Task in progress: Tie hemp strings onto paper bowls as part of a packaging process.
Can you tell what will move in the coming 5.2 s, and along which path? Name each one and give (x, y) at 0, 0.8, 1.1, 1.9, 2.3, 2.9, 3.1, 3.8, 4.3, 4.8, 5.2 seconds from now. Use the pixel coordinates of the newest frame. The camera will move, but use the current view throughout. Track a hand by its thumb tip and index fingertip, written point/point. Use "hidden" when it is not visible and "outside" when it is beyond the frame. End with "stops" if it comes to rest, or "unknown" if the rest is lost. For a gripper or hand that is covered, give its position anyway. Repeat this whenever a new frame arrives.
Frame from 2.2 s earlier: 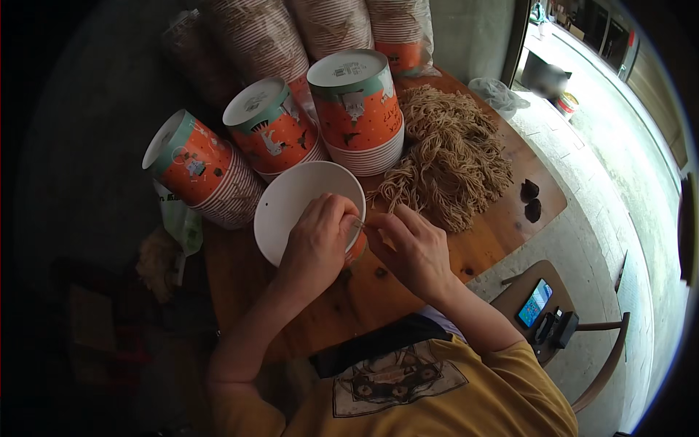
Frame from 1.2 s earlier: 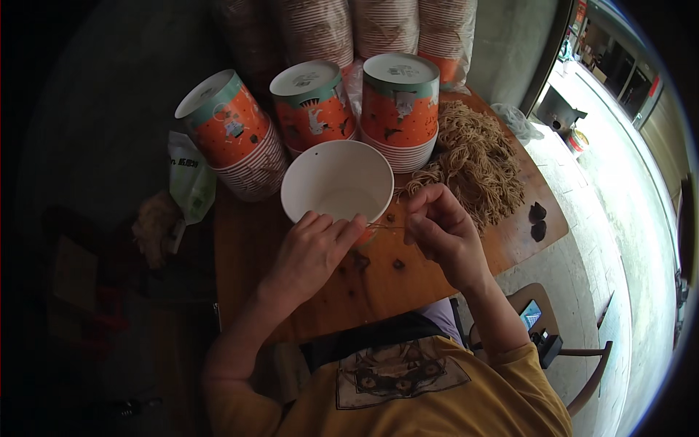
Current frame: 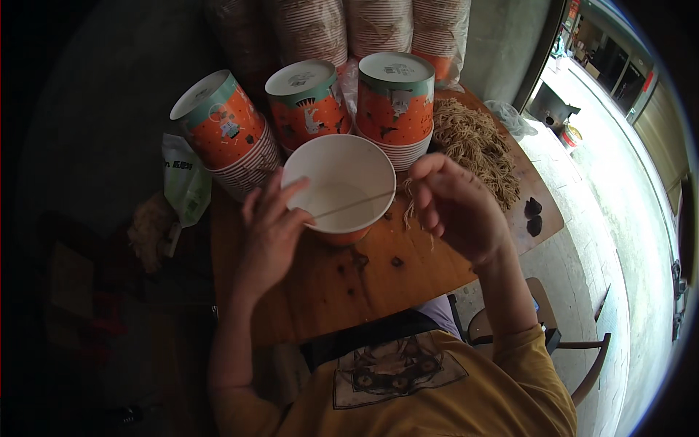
orange paper bowl: (339, 190) (333, 200) (327, 198) (334, 199) (334, 198) (334, 198) (336, 198) (327, 203) stops
hemp string: (358, 203) (371, 201) (342, 198) (335, 194) (337, 193) (332, 194) (334, 195) (338, 198) (358, 192) (358, 185) (362, 175)
left hand: (297, 224)/(303, 223) (314, 214)/(312, 199) (352, 235)/(350, 215) (348, 234)/(355, 203) (347, 234)/(354, 203) (348, 234)/(355, 203) (350, 218)/(355, 200) (342, 201)/(341, 207) (364, 185)/(365, 190) (370, 202)/(375, 204) (370, 198)/(374, 200)
right hand: (437, 175)/(416, 171) (469, 192)/(463, 195) (394, 228)/(389, 221) (379, 228)/(381, 223) (375, 225)/(374, 219) (369, 219)/(371, 215) (368, 219)/(371, 214) (376, 232)/(375, 213) (383, 203)/(378, 187) (368, 189)/(365, 180) (381, 214)/(392, 206)

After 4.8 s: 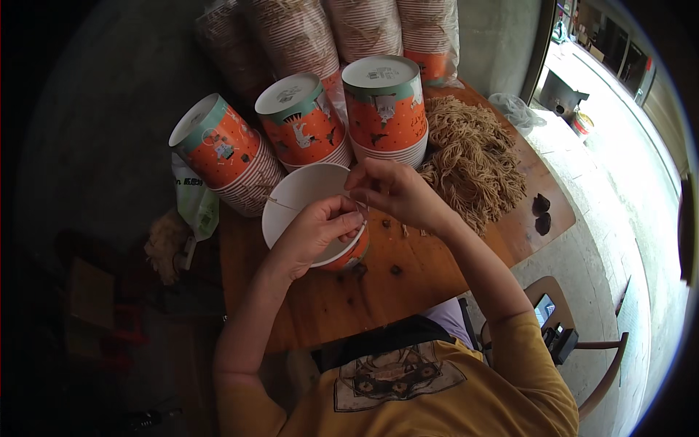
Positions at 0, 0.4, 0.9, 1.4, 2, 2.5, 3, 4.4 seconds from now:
hemp string: (347, 197) (352, 186) (351, 190) (354, 191) (342, 205) (312, 201) (307, 202) (299, 206)
left hand: (360, 213)/(367, 214) (360, 208)/(366, 210) (361, 215)/(365, 209) (358, 227)/(360, 209) (359, 222)/(354, 201) (356, 228)/(357, 214) (356, 218)/(353, 212) (348, 218)/(351, 205)
right hand: (357, 199)/(353, 191) (373, 223)/(383, 215) (370, 231)/(371, 220) (382, 218)/(383, 211) (371, 226)/(377, 217) (374, 220)/(377, 211) (371, 221)/(376, 212) (369, 214)/(370, 213)

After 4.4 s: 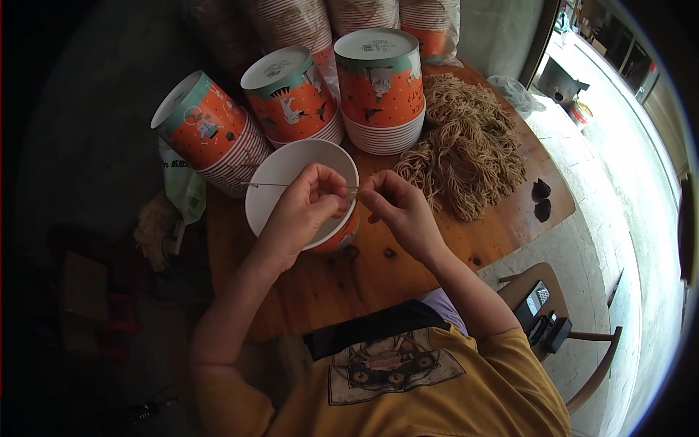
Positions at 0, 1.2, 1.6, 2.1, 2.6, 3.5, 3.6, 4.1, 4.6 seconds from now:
left hand: (338, 198)/(342, 185) (347, 194)/(342, 182) (345, 190)/(338, 182) (349, 192)/(343, 180) (345, 197)/(342, 188) (334, 195)/(338, 195) (333, 195)/(337, 196) (335, 197)/(332, 190) (346, 220)/(333, 208)
right hand: (362, 194)/(362, 193) (360, 194)/(364, 193) (360, 195)/(366, 193) (363, 201)/(363, 192) (361, 198)/(365, 190) (362, 199)/(367, 196) (363, 200)/(368, 197) (353, 207)/(363, 195) (372, 207)/(370, 191)

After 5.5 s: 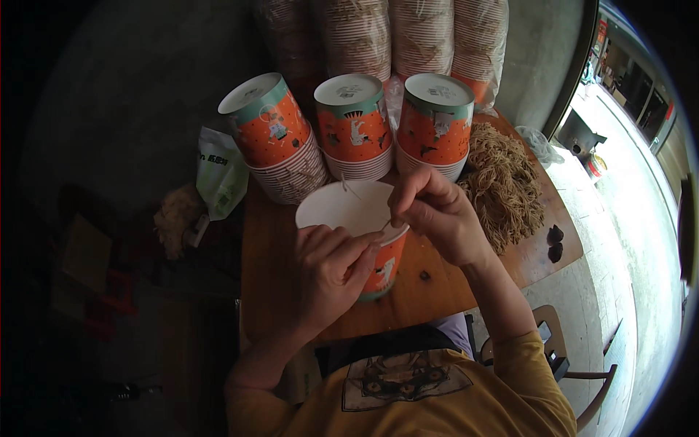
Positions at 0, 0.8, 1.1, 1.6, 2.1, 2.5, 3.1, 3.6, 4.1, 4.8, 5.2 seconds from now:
orange paper bowl: (355, 235) (254, 89) (254, 118) (266, 118) (270, 113) (277, 113) stops
orange paper bowl: (353, 117) (353, 117) (353, 117) (354, 103) (356, 59) (386, 151) (375, 200) (375, 199) (375, 199) (361, 193) (365, 200)
hemp string: hidden hidden hidden hidden hidden hidden hidden (464, 237) (430, 266) (418, 249) (404, 227)
left hand: (370, 246)/(376, 230) (224, 109)/(190, 69) (245, 110)/(210, 89) (251, 119)/(221, 101) (280, 106)/(277, 89) (309, 152)/(311, 129) (385, 236)/(388, 225) (402, 268)/(405, 238) (332, 312)/(345, 297) (402, 210)/(394, 192) (345, 228)/(350, 197)
right hand: (405, 204)/(401, 202) (279, 29)/(274, 39) (313, 101)/(299, 81) (330, 91)/(337, 77) (367, 37)/outside (475, 192)/(471, 178) (486, 212)/(486, 209) (436, 268)/(438, 259) (359, 319)/(359, 310) (425, 259)/(423, 261) (410, 232)/(407, 233)

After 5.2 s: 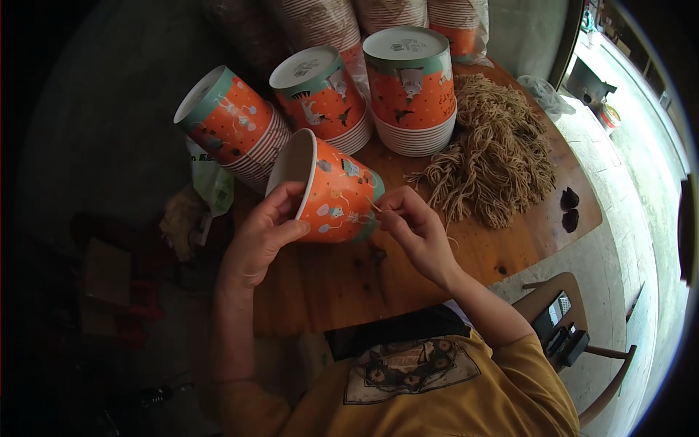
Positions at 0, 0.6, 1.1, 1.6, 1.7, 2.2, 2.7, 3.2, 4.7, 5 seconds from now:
orange paper bowl: (325, 188) (320, 198) (328, 191) (330, 191) (330, 190) (330, 191) (329, 192) (330, 192) (343, 202) (343, 200)
hemp string: (378, 209) (362, 226) (348, 245) (388, 211) (377, 214) (362, 216) (359, 215) (356, 211) (395, 200) (400, 194)
left hand: (307, 222)/(312, 185) (317, 224)/(316, 194) (339, 231)/(341, 204) (341, 227)/(341, 205) (341, 227)/(341, 205) (350, 233)/(351, 198) (353, 236)/(355, 200) (358, 239)/(359, 200) (389, 197)/(398, 202) (393, 200)/(400, 203)
right hand: (385, 214)/(384, 215) (373, 231)/(374, 229) (369, 250)/(362, 241) (389, 212)/(389, 210) (380, 218)/(382, 217) (368, 220)/(376, 216) (369, 220)/(376, 215) (370, 219)/(378, 216) (384, 181)/(391, 181) (409, 186)/(415, 176)

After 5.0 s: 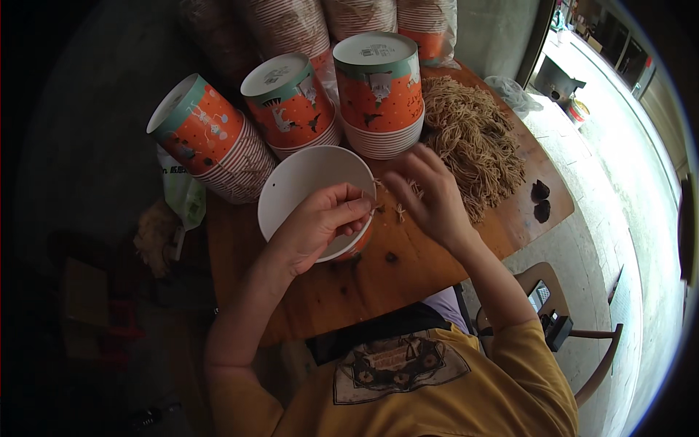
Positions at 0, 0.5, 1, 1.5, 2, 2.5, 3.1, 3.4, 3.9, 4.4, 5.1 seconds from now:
hemp string: (374, 194) (372, 195) (377, 195) (370, 203) (371, 217) (368, 214) (390, 209) (371, 210) (367, 219) (365, 229) (370, 225)
left hand: (367, 201)/(373, 203) (365, 194)/(371, 199) (363, 199)/(369, 200) (364, 211)/(369, 200) (365, 219)/(365, 199) (363, 222)/(365, 197) (372, 211)/(394, 195) (357, 205)/(374, 186) (361, 220)/(362, 212) (357, 220)/(362, 218) (363, 224)/(365, 221)
right hand: (382, 186)/(387, 176) (383, 208)/(392, 199) (373, 225)/(385, 220) (386, 207)/(386, 190) (387, 213)/(390, 204) (374, 221)/(380, 210) (383, 221)/(393, 212) (377, 218)/(387, 216) (372, 222)/(380, 221) (371, 232)/(375, 234) (374, 229)/(383, 232)

